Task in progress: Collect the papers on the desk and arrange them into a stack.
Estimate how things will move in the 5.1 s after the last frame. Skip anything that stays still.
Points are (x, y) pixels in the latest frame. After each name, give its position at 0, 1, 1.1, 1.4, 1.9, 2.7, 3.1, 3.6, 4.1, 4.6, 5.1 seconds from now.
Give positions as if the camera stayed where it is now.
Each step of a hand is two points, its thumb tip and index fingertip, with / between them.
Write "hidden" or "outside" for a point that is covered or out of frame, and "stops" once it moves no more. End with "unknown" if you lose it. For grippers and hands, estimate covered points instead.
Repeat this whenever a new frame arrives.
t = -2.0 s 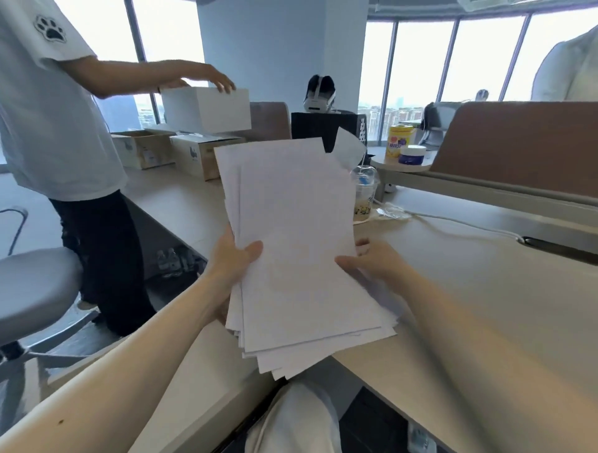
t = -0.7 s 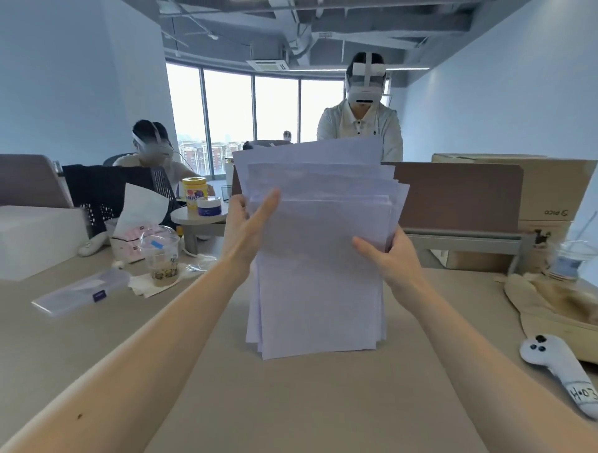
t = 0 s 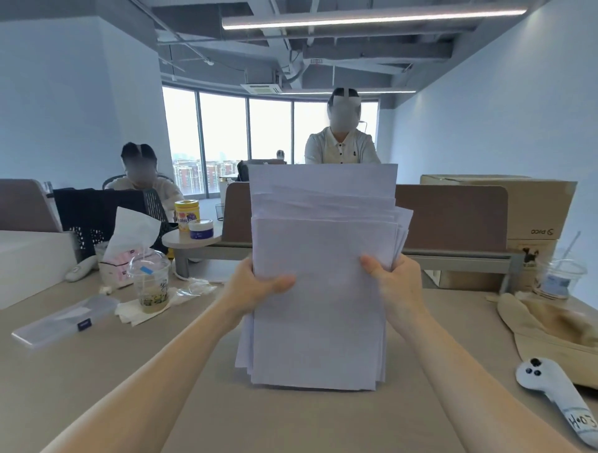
stack of white papers: (320, 278) (308, 346) (312, 347) (326, 357) (327, 339) (331, 335) (334, 338) (337, 341) (341, 343) (333, 321) (350, 315)
left hand: (301, 284)/(285, 262) (323, 302)/(321, 300) (328, 305)/(318, 296) (265, 308)/(253, 292) (268, 333)/(260, 318) (277, 332)/(269, 310) (279, 327)/(271, 309) (262, 263)/(255, 285) (261, 260)/(257, 268) (333, 297)/(322, 283) (322, 310)/(307, 293)
right hand: (359, 257)/(361, 255) (384, 337)/(389, 309) (383, 337)/(392, 312) (387, 341)/(396, 322) (397, 334)/(406, 319) (401, 332)/(401, 305) (408, 330)/(407, 307) (393, 333)/(398, 309) (397, 331)/(399, 311) (383, 277)/(391, 285) (383, 295)/(386, 282)

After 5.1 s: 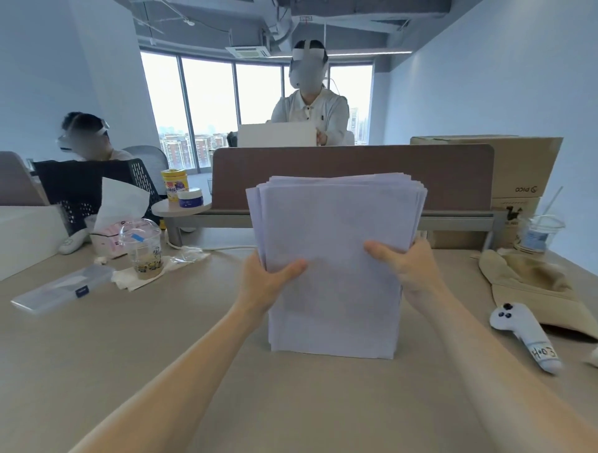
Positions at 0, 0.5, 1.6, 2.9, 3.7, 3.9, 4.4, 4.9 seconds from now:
stack of white papers: (335, 267) (337, 271) (336, 273) (331, 269) (323, 274) (322, 282) stops
left hand: (308, 263)/(293, 248) (286, 189)/(283, 200) (279, 171)/(278, 189) (309, 247)/(300, 232) (303, 256)/(292, 244) (301, 262)/(291, 257) (295, 231)/(288, 229) (303, 317)/(296, 297)
right hand: (365, 246)/(369, 236) (373, 218)/(378, 208) (388, 166)/(389, 194) (362, 237)/(364, 222) (359, 227)/(359, 214) (358, 233)/(356, 221) (356, 217)/(355, 208) (361, 212)/(361, 214)

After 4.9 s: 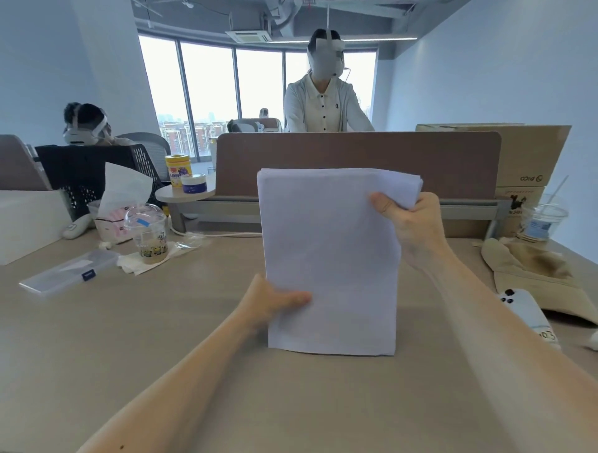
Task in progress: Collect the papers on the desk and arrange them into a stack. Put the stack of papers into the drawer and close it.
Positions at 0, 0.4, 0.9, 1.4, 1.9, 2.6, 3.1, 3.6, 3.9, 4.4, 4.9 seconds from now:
stack of white papers: (332, 263) (327, 258) (261, 266) (72, 352) outside outside outside outside outside outside outside
left hand: (310, 299)/(303, 280) (303, 314)/(296, 299) (203, 297)/(201, 314) outside outside outside outside outside outside outside outside
right hand: (369, 195)/(370, 197) (369, 191)/(367, 203) (316, 196)/(318, 203) (180, 268)/(189, 279) outside outside outside outside outside outside unknown

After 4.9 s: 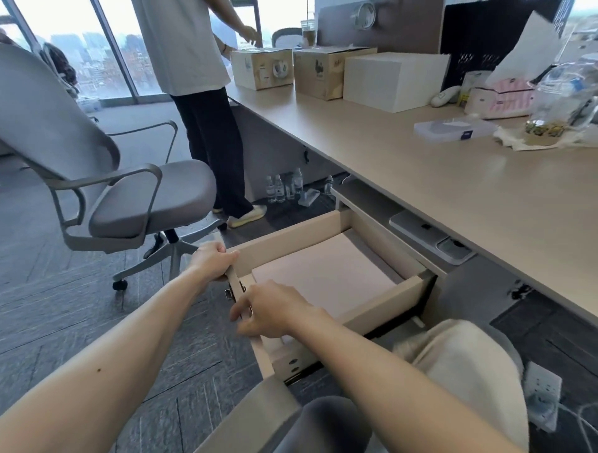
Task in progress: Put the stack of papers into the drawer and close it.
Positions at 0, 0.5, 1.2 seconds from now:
light wooden drawer: (318, 288) (348, 255) (384, 254)
left hand: (234, 250)/(222, 255) (314, 234)/(303, 241) (372, 245)/(380, 242)
right hand: (236, 325)/(230, 314) (347, 284)/(334, 277) (438, 293)/(416, 273)

